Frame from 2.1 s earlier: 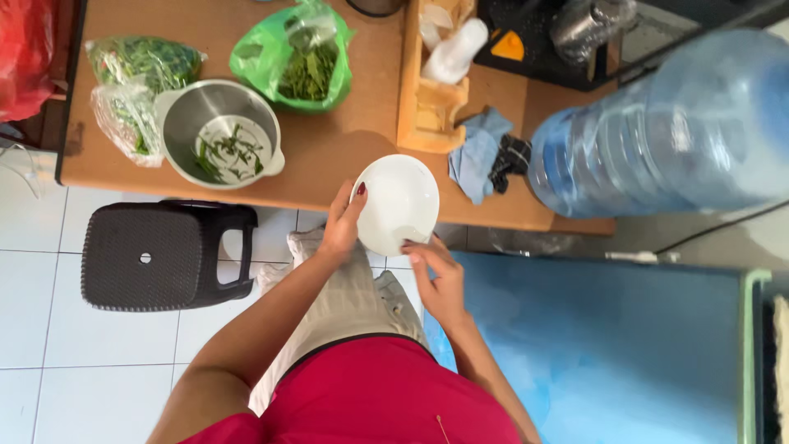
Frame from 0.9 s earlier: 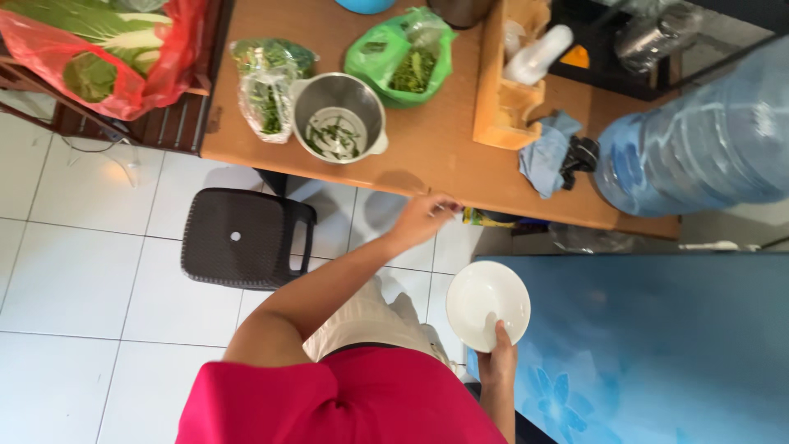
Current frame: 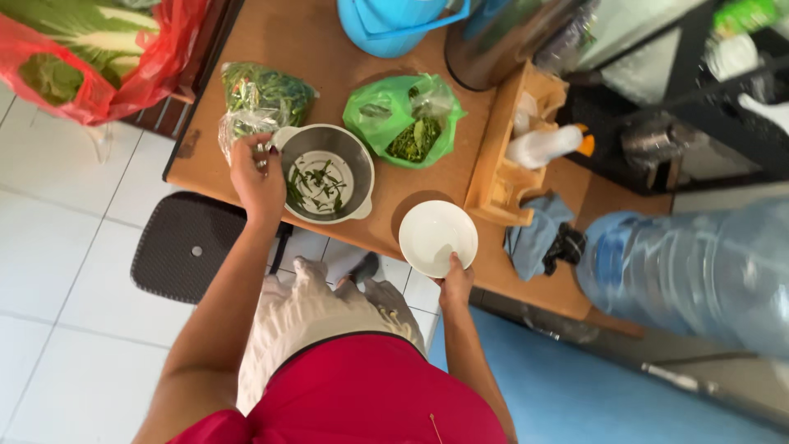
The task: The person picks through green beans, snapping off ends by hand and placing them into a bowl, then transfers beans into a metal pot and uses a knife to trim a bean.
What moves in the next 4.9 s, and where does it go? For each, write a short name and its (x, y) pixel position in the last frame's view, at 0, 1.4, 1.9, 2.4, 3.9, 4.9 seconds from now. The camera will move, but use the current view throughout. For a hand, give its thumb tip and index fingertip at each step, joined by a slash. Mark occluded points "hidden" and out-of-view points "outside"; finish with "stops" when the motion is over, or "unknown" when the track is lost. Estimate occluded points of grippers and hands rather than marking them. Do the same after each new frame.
white bowl: (438, 238) (441, 211) stops
small bunch of green beans: hidden hidden (358, 159) (311, 137) (294, 147) (223, 143)
left hand: (274, 151)/(269, 138) (352, 188)/(356, 183) (356, 162)/(360, 159) (307, 163)/(304, 141) (287, 159)/(291, 146) (231, 155)/(224, 140)
right hand: (454, 253)/(453, 248) (453, 251)/(470, 250) (396, 166)/(404, 141) (342, 147)/(330, 139) (325, 171)/(324, 181) (342, 150)/(339, 168)

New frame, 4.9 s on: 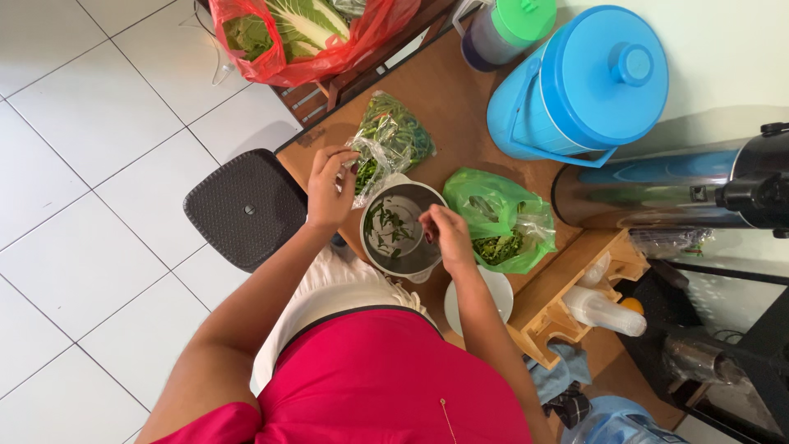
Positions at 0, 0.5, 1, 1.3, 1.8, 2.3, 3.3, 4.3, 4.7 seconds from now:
small bunch of green beans: (353, 159) (351, 166) (398, 201) (406, 208) (380, 186) (371, 191) (415, 208) (413, 219) (412, 221)
left hand: (352, 171)/(356, 157) (350, 174)/(353, 164) (389, 210)/(402, 194) (401, 210)/(407, 205) (375, 187)/(388, 185) (370, 201)/(377, 189) (409, 217)/(411, 210) (406, 226)/(401, 224) (403, 230)/(402, 227)
right hand: (434, 209)/(422, 220) (383, 217)/(383, 206) (400, 209)/(400, 211) (410, 209)/(411, 219) (390, 215)/(388, 217) (377, 230)/(380, 224) (419, 214)/(420, 220) (432, 212)/(430, 220) (421, 218)/(417, 220)

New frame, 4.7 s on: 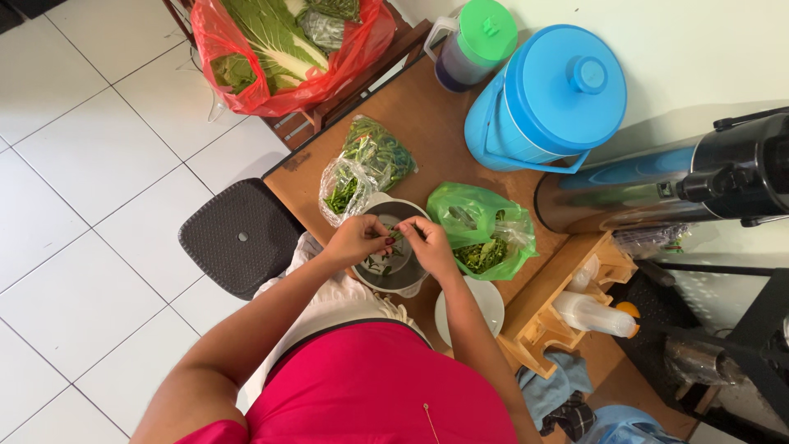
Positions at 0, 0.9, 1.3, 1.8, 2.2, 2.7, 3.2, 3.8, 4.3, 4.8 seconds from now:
small bunch of green beans: (394, 231) (389, 222) (394, 213) (390, 217) (395, 220) (374, 211) (342, 195) hidden hidden hidden
left hand: (387, 241)/(385, 238) (382, 231)/(381, 228) (390, 221)/(387, 220) (385, 221)/(385, 221) (389, 220)/(390, 218) (371, 216)/(370, 215) (341, 199)/(343, 190) (342, 201)/(352, 189) (331, 199)/(337, 187) (364, 214)/(376, 201)
right hand: (402, 227)/(398, 229) (413, 226)/(408, 231) (399, 227)/(397, 236) (391, 237)/(389, 239) (454, 243)/(444, 246) (486, 236)/(495, 223) (488, 244)/(492, 238) (428, 245)/(424, 236) (384, 242)/(376, 234) (386, 231)/(389, 229)

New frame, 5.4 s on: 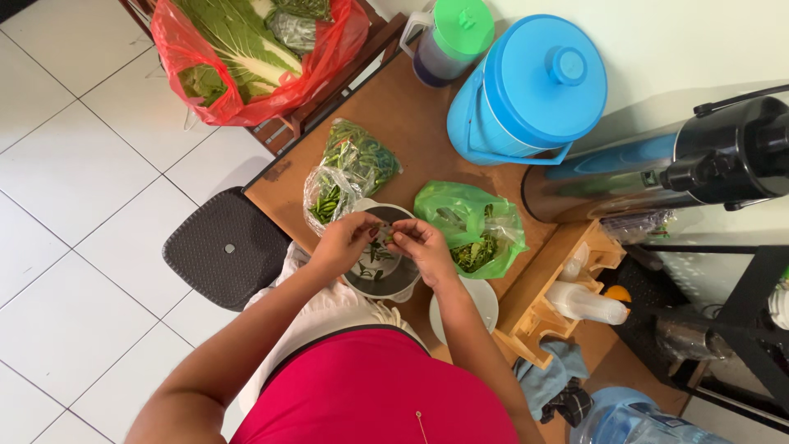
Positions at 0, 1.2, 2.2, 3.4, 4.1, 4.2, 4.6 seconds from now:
small green bean: (385, 229) (386, 234) (317, 196) hidden hidden hidden hidden
left hand: (371, 233)/(378, 224) (379, 228)/(380, 227) (314, 203)/(317, 188) (332, 216)/(339, 203) (374, 241)/(379, 226) (373, 241)/(379, 227) (379, 252)/(384, 229)
right hand: (399, 234)/(396, 226) (393, 239)/(390, 239) (491, 251)/(494, 249) (387, 247)/(385, 238) (397, 232)/(396, 228) (392, 236)/(390, 227) (389, 238)/(389, 226)

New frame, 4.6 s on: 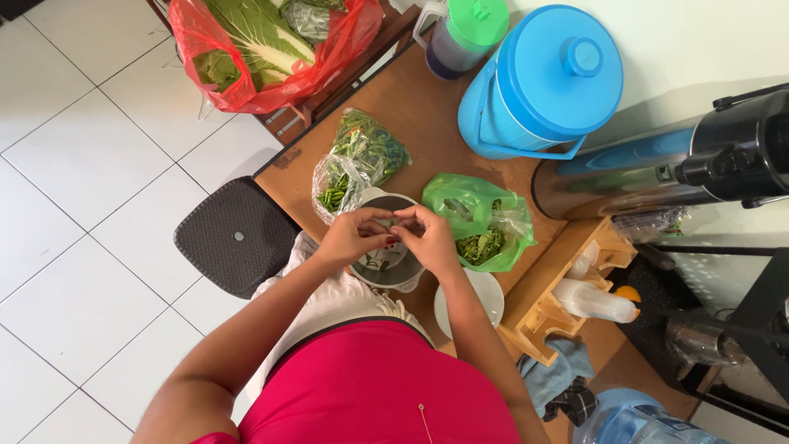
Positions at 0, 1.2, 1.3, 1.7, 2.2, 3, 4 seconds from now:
small green bean: (392, 222) (402, 230) (402, 235) (363, 204) (345, 184) hidden hidden
left hand: (386, 242)/(391, 219) (389, 239)/(395, 232) (393, 242)/(400, 234) (361, 207)/(368, 197) (336, 194)/(348, 178) (309, 201)/(311, 183) (323, 201)/(325, 183)
right hand: (395, 229)/(396, 216) (406, 233)/(413, 218) (411, 234)/(415, 221) (490, 241)/(496, 241) (434, 241)/(436, 237) (370, 231)/(367, 223) (378, 207)/(378, 199)

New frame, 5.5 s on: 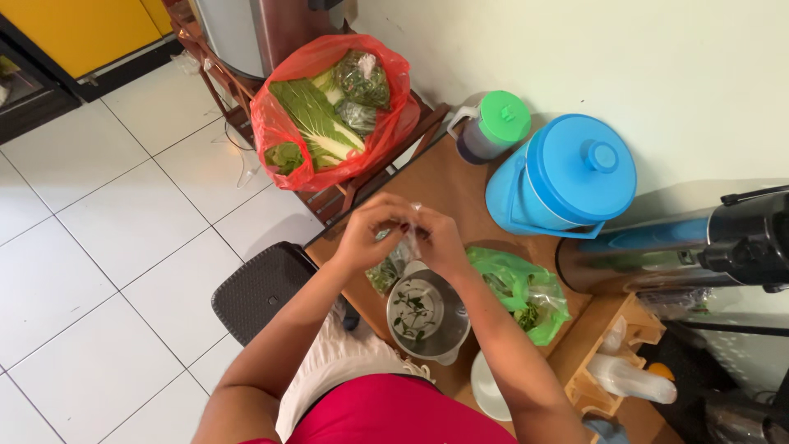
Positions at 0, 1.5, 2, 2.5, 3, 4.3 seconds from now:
clear plastic bag of green beans: (391, 261) (368, 271) (347, 272) (352, 266) (352, 256) (354, 243)
left hand: (404, 234)/(414, 214) (382, 239)/(380, 221) (375, 242)/(378, 192) (359, 246)/(362, 244) (362, 236)/(358, 230) (351, 224)/(355, 219)
right hand: (408, 227)/(407, 219) (391, 235)/(384, 213) (379, 241)/(375, 240) (387, 216)/(380, 212) (367, 232)/(364, 222) (362, 221)/(365, 201)

